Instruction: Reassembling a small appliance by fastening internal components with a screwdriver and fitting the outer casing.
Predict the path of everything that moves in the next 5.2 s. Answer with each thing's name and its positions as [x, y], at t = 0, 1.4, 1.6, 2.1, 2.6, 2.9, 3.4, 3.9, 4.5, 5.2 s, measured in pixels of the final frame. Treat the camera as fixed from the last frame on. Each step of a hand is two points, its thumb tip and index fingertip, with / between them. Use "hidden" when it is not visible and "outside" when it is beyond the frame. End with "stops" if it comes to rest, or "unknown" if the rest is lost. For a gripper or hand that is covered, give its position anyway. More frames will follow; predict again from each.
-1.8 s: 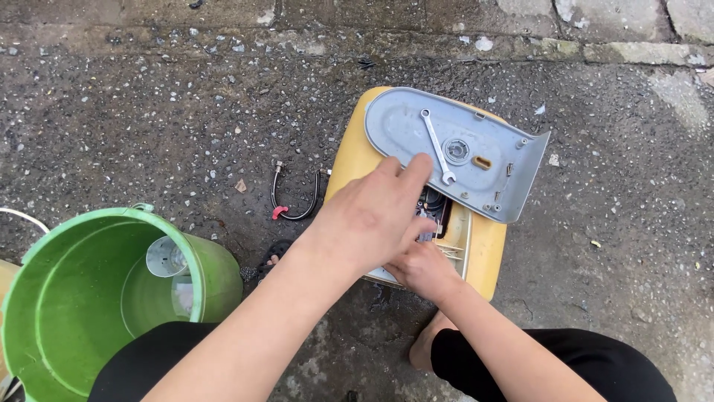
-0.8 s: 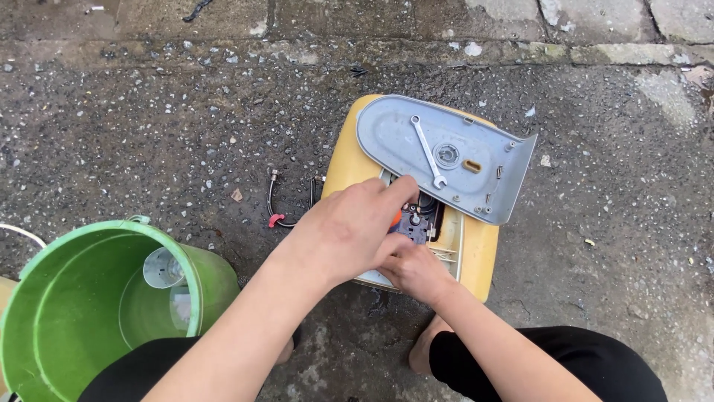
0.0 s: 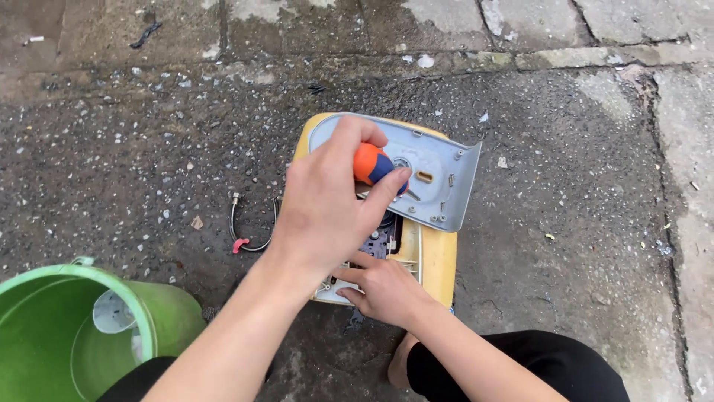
orange and blue screwdriver: [380, 170] [441, 156] [408, 145] [328, 162] [319, 159] [324, 161] [322, 156] [307, 161] [307, 160] [309, 234]
small metal screw: hidden hidden hidden hidden hidden hidden [447, 156] [417, 178] [413, 179] hidden
left hand: [398, 178]/[378, 144] [461, 161]/[446, 137] [417, 147]/[402, 122] [324, 164]/[293, 141] [321, 161]/[290, 136] [327, 162]/[296, 135] [319, 151]/[287, 128] [297, 151]/[264, 132] [301, 150]/[267, 128] [328, 248]/[314, 212]
right hand: [347, 292]/[331, 274] [500, 183]/[493, 167] [477, 183]/[473, 169] [449, 198]/[446, 186] [447, 195]/[444, 187] [453, 197]/[447, 192] [455, 169]/[456, 168] [429, 186]/[423, 176] [425, 189]/[416, 180] [351, 258]/[344, 253]

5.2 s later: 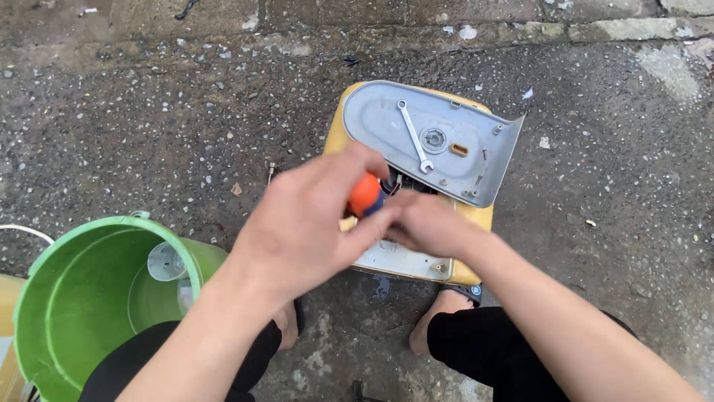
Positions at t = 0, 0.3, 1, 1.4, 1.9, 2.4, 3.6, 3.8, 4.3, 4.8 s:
orange and blue screwdriver: [368, 198] [387, 229] [391, 227] [392, 233] [390, 229] [396, 232] [390, 238] [389, 246] [389, 241] [386, 247]
left hand: [385, 213]/[376, 176] [389, 242]/[392, 208] [392, 241]/[394, 210] [383, 244]/[408, 229] [396, 249]/[407, 218] [394, 249]/[408, 223] [388, 260]/[426, 227] [407, 282]/[427, 249] [387, 269]/[413, 248] [371, 262]/[408, 233]
right hand: [393, 234]/[386, 228] [384, 250]/[379, 243] [405, 235]/[402, 228] [394, 243]/[392, 235] [390, 244]/[389, 234] [375, 249]/[377, 235] [365, 237]/[360, 224] [369, 234]/[363, 224] [385, 270]/[390, 241] [381, 265]/[362, 221]

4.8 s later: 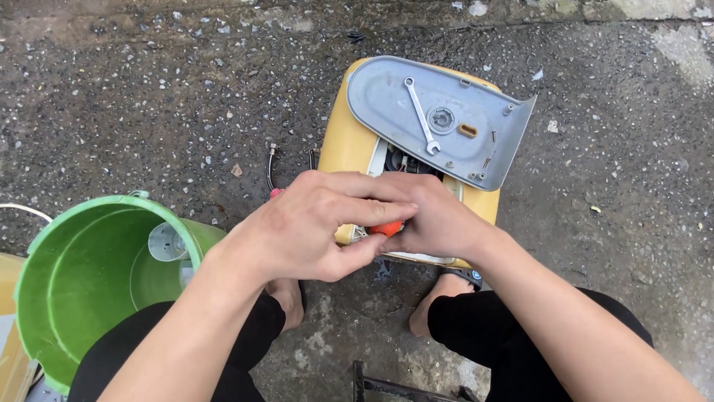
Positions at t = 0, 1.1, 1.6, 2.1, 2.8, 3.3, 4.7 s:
orange and blue screwdriver: [386, 227] [386, 219] [374, 221] [378, 220] [380, 223] [370, 227] [385, 204]
left hand: [371, 242]/[410, 212] [385, 247]/[405, 225] [363, 235]/[399, 202] [352, 235]/[398, 211] [368, 235]/[404, 210] [356, 246]/[391, 198] [385, 232]/[413, 217]
right hand: [381, 247]/[362, 202] [396, 237]/[387, 220] [376, 259]/[359, 211] [387, 236]/[385, 222] [373, 244]/[367, 214] [391, 236]/[376, 213] [381, 243]/[388, 212]

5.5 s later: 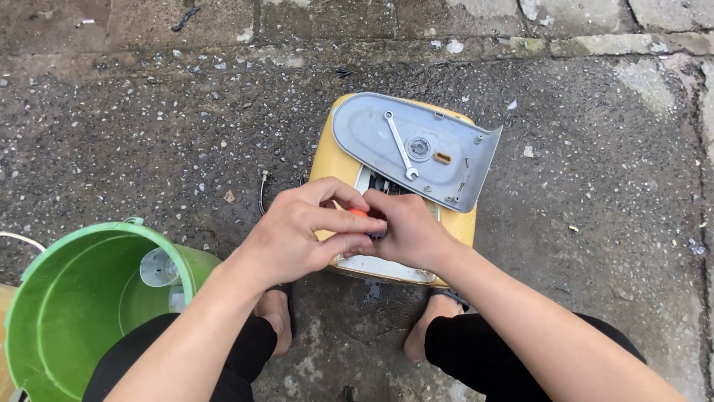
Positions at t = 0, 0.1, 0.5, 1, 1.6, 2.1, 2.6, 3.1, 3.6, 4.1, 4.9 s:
orange and blue screwdriver: [358, 217] [358, 225] [358, 220] [352, 212] [359, 220] [377, 215] [364, 154] [305, 134] [363, 170] [379, 188] [393, 149]
left hand: [361, 247]/[378, 222] [348, 240]/[376, 203] [352, 229]/[375, 203] [351, 219]/[369, 187] [354, 248]/[378, 202] [353, 239]/[398, 200] [366, 166]/[365, 104] [317, 134]/[320, 98] [380, 172]/[377, 169] [419, 189]/[416, 181] [388, 162]/[390, 151]
right hand: [353, 256]/[356, 220] [356, 260]/[358, 228] [349, 259]/[349, 218] [350, 247]/[347, 202] [428, 185]/[420, 141] [469, 180]/[455, 174] [465, 180]/[460, 184] [456, 182]/[452, 181] [472, 152]/[469, 146] [504, 138]/[495, 127] [438, 204]/[446, 196]

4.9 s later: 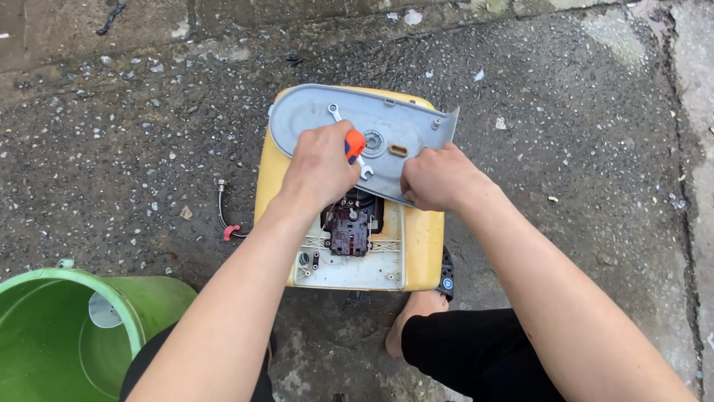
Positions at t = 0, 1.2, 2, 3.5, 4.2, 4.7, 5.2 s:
orange and blue screwdriver: [349, 147] [352, 152] [296, 176] [277, 173] [256, 169] [251, 164] [259, 164]
silver combination wrench: [348, 140] [349, 125] [330, 89] [303, 81] [262, 70] [252, 76] [262, 84]
grey and beige plastic cover panel: [364, 142] [364, 142] [364, 142] [376, 145] [449, 110] [341, 220] [350, 222]
left hand: [345, 162]/[347, 150] [353, 165]/[349, 154] [331, 159]/[328, 147] [316, 172]/[303, 159] [296, 164]/[278, 151] [290, 159]/[276, 151] [297, 162]/[284, 151]
right hand: [410, 200]/[418, 189] [490, 93]/[502, 119] [434, 106]/[449, 138] [429, 140]/[438, 180] [507, 144]/[506, 172] [358, 304]/[363, 311] [349, 310]/[357, 312]

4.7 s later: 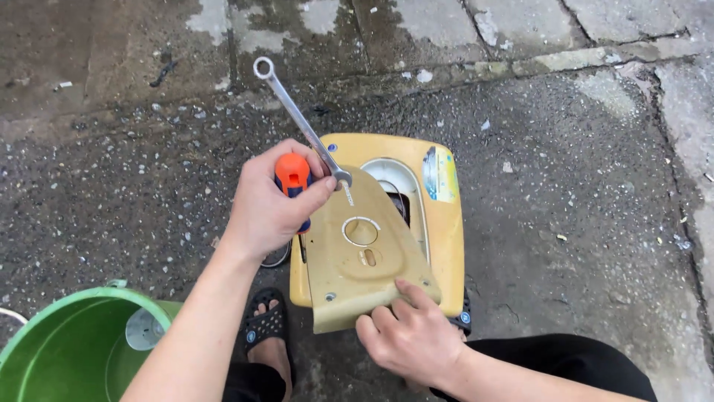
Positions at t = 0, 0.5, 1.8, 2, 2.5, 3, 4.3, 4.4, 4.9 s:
orange and blue screwdriver: [296, 192] [300, 193] [305, 179] [304, 179] [306, 180] [310, 183] [336, 207] [336, 208] [351, 206]
silver combination wrench: [302, 123] [308, 128] [319, 135] [319, 136] [320, 136] [322, 139] [355, 189] [361, 192] [368, 200]
grey and beige plastic cover panel: [361, 246] [365, 249] [368, 237] [377, 240] [375, 235] [376, 240] [379, 235] [380, 236] [380, 242]
left hand: [328, 189]/[317, 182] [332, 191]/[322, 183] [330, 191]/[322, 184] [327, 191]/[322, 184] [330, 192]/[323, 185] [332, 194]/[322, 189] [342, 221]/[340, 209] [343, 224]/[342, 210] [361, 222]/[354, 212]
right hand: [378, 323]/[384, 329] [366, 333]/[373, 334] [361, 327]/[365, 329] [367, 332]/[372, 333] [371, 326]/[374, 320] [367, 322]/[369, 324] [383, 325]/[389, 309] [360, 330]/[389, 305] [362, 325]/[390, 305]

